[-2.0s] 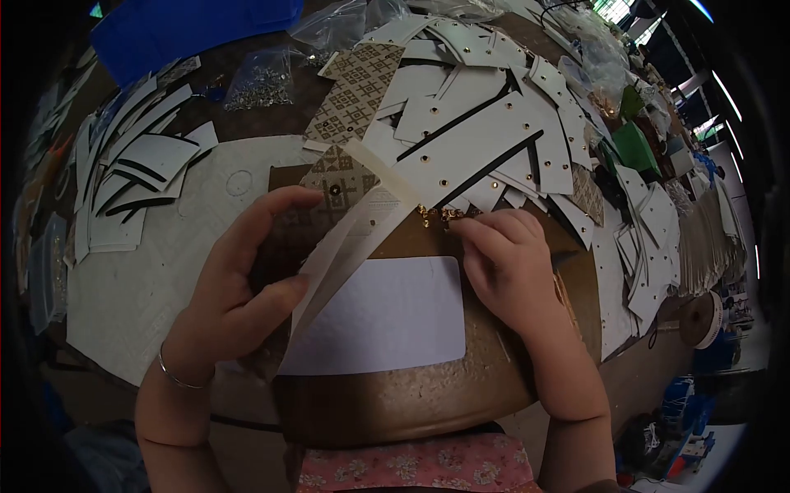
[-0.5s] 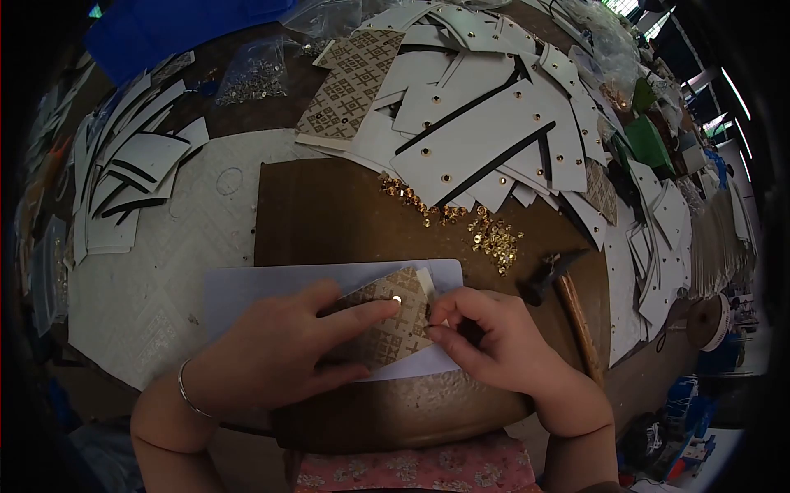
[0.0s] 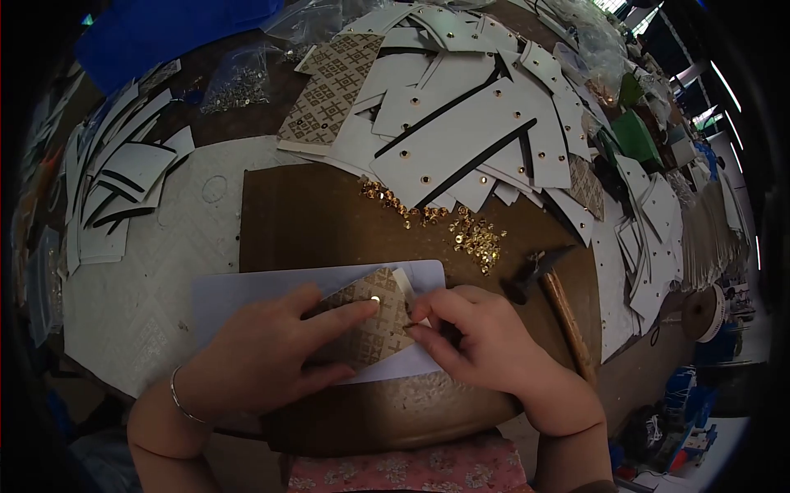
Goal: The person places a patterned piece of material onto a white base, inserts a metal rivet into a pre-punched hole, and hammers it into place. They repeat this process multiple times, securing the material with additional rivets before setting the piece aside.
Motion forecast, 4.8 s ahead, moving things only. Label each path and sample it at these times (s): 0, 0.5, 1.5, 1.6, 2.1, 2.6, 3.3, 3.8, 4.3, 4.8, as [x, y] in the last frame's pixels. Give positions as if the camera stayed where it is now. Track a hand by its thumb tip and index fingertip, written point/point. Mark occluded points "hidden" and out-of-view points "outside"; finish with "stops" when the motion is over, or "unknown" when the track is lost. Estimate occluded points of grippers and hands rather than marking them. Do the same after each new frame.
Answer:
hammer with wooden handle: [557, 299] [557, 299] [557, 299] [557, 299] [557, 299] [559, 293] [609, 375] [561, 295] [578, 309] [578, 309]
patterned panel with white back: [346, 325] [341, 328] [336, 330] [334, 330] [338, 329] [340, 332] [335, 332] [365, 342] [542, 77] [455, 144]
small gold rivet cap: hidden [449, 245] [372, 337] [374, 341] [382, 329] [387, 338] [387, 338] hidden hidden hidden
left hand: [339, 375]/[370, 310] [339, 373]/[369, 313] [344, 378]/[365, 317] [344, 378]/[365, 317] [342, 378]/[366, 318] [343, 379]/[364, 317] [343, 379]/[366, 313] [360, 384]/[398, 332] [146, 198]/[129, 138] [153, 197]/[143, 154]
right hand: [423, 329]/[426, 319] [459, 259]/[460, 251] [393, 344]/[379, 334] [397, 341]/[383, 332] [398, 329]/[393, 296] [562, 338]/[572, 316] [543, 403]/[581, 379] [556, 338]/[571, 301] [619, 161]/[626, 120] [448, 233]/[436, 215]

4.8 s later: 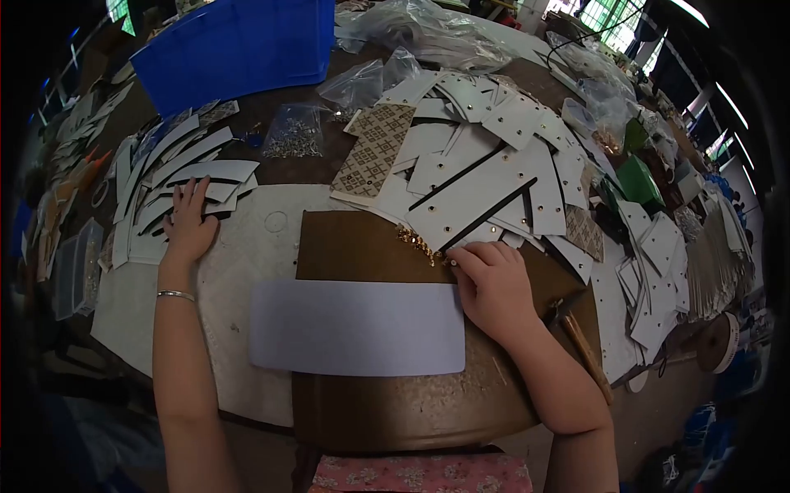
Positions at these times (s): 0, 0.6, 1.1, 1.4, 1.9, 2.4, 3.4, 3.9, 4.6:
patterned panel with white back: hidden hidden [227, 225] [233, 232] [226, 243] [227, 231] [362, 359] [369, 356] [368, 354]
left hand: [211, 219]/[205, 180] [237, 197]/[210, 168] [262, 258]/[227, 227] [264, 249]/[240, 211] [259, 252]/[248, 233] [238, 243]/[236, 225] [354, 360]/[392, 329] [362, 360]/[396, 334] [362, 360]/[391, 335]
right hand: [463, 270]/[454, 255] [457, 275]/[446, 263] [463, 278]/[455, 268] [435, 329]/[434, 320] [406, 347]/[398, 347] [438, 334]/[433, 323] [434, 355]/[427, 335] [432, 341]/[418, 318] [452, 279]/[453, 264]

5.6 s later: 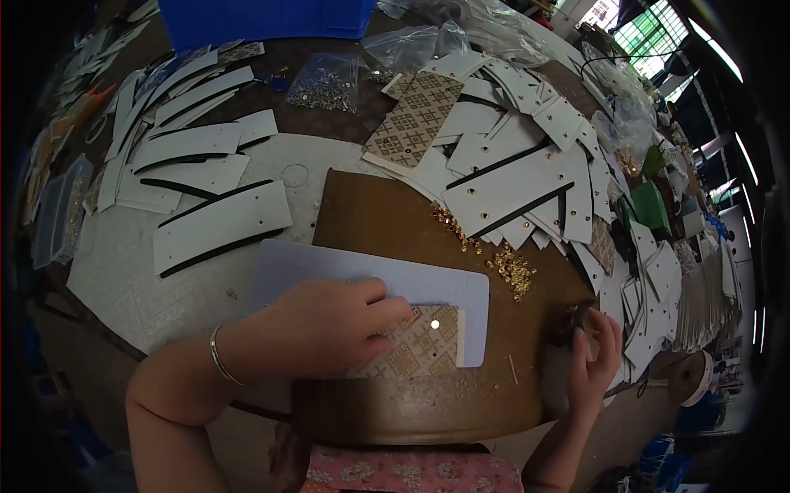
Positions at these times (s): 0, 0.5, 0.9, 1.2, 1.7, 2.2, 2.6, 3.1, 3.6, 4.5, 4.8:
hammer with wooden handle: [583, 333] [607, 376] [591, 356] [553, 316] [567, 324] [567, 324] [567, 324] [567, 324] [567, 324] [567, 324] [564, 317]
patterned panel with white back: [383, 343] [378, 343] [376, 343] [378, 343] [372, 268] [375, 267] [364, 320] [369, 329] [368, 328] [355, 333] [355, 330]
small gold rivet cap: [434, 324] [434, 324] [434, 324] [434, 324] [410, 218] [411, 217] [418, 298] [411, 309] stops
left hand: [381, 347]/[398, 321] [384, 348]/[395, 322] [382, 349]/[393, 321] [383, 348]/[394, 322] [364, 264]/[367, 228] [362, 261]/[363, 222] [365, 337]/[405, 291] [356, 359]/[404, 304] stops
right hand: [572, 333]/[581, 318] [580, 381]/[600, 365] [541, 372]/[577, 339] [548, 346]/[556, 314] [496, 272]/[488, 259] [423, 347]/[408, 334] [444, 347]/[448, 334] [435, 359]/[432, 341] [465, 326]/[465, 311] [423, 342]/[418, 326] [563, 332]/[579, 312]

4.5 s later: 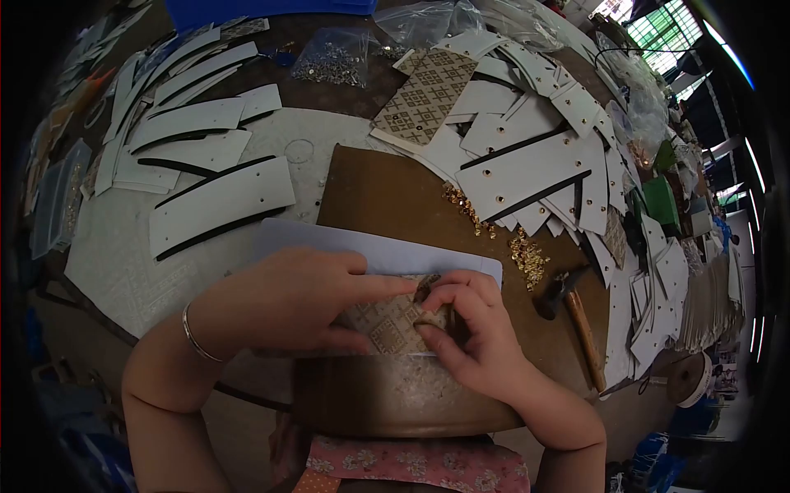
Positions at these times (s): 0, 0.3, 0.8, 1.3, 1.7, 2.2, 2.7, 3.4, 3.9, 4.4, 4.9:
hammer with wooden handle: [576, 314] [574, 309] [600, 370] [488, 346] [584, 307] [591, 311] stops
patterned panel with white back: [360, 320] [360, 318] [357, 319] [354, 319] [386, 322] [385, 345] [381, 374] [389, 341] stops
small gold rivet cap: hidden hidden hidden hidden hidden hidden hidden hidden hidden [507, 239] [438, 317]
left hand: [362, 348]/[405, 289] [361, 349]/[409, 287] [358, 350]/[407, 288] [361, 345]/[409, 289] [348, 365]/[404, 315] [375, 369]/[418, 324] [364, 390]/[399, 366] [378, 332]/[426, 318] [378, 325]/[428, 314] stops
right hand: [432, 330]/[428, 314] [575, 325]/[592, 305] [552, 387]/[565, 368] [500, 374]/[501, 352] [593, 323]/[598, 300] [496, 237]/[496, 226] [450, 331]/[438, 323] [462, 320]/[456, 304] [462, 314]/[457, 300] [509, 250]/[512, 237] [452, 321]/[452, 314]

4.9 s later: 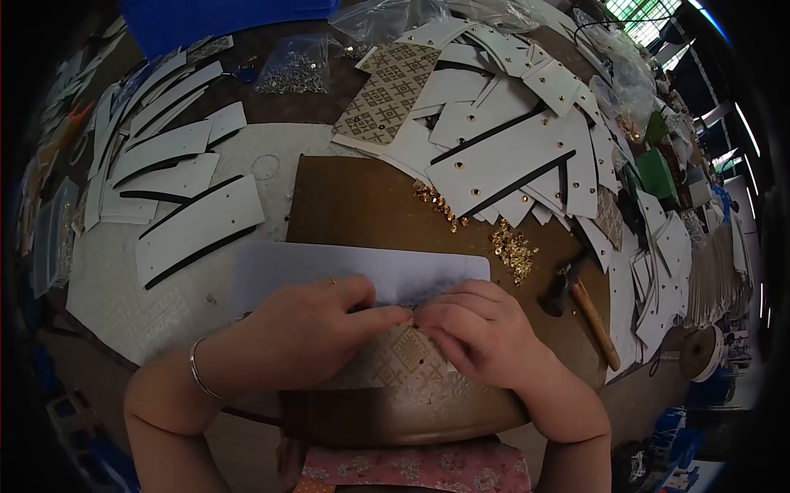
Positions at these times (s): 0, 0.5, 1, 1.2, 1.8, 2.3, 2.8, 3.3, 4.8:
hammer with wooden handle: [584, 304] [584, 304] [566, 340] [629, 403] [558, 310] [589, 316] stops
left hand: [352, 335]/[400, 319] [355, 333]/[390, 319] [371, 335]/[381, 322] [370, 333]/[380, 321] [369, 335]/[379, 319] [372, 335]/[385, 319] [371, 341]/[382, 322] [369, 338]/[382, 321] [366, 337]/[380, 317]
right hand: [431, 326]/[427, 321] [513, 322]/[495, 291] [560, 365]/[570, 343] [563, 394]/[584, 378] [562, 349]/[569, 312] unknown

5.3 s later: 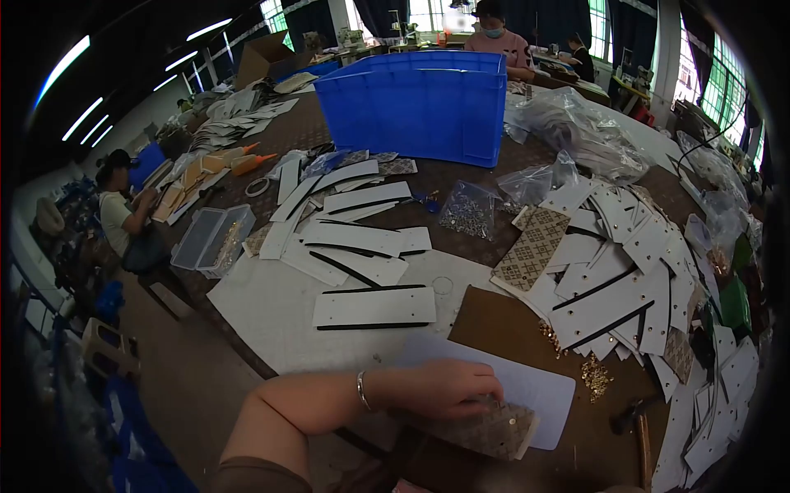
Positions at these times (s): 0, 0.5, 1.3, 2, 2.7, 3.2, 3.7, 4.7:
patterned panel with white back: [467, 423] [474, 420] [377, 483] [472, 415] [449, 427] [448, 426] [487, 405] [483, 410]
white base sheet: [484, 392] [484, 392] [484, 392] [484, 392] [484, 392] [466, 403] stops
small gold rivet post: hidden hidden hidden [565, 392] [522, 422] [507, 428] hidden hidden
left hand: [478, 412]/[493, 401] [482, 412]/[494, 399] [131, 347]/[124, 115] [454, 443]/[498, 412] [435, 438]/[468, 421] [430, 425]/[454, 416] [471, 405]/[502, 379] [477, 431]/[517, 405]

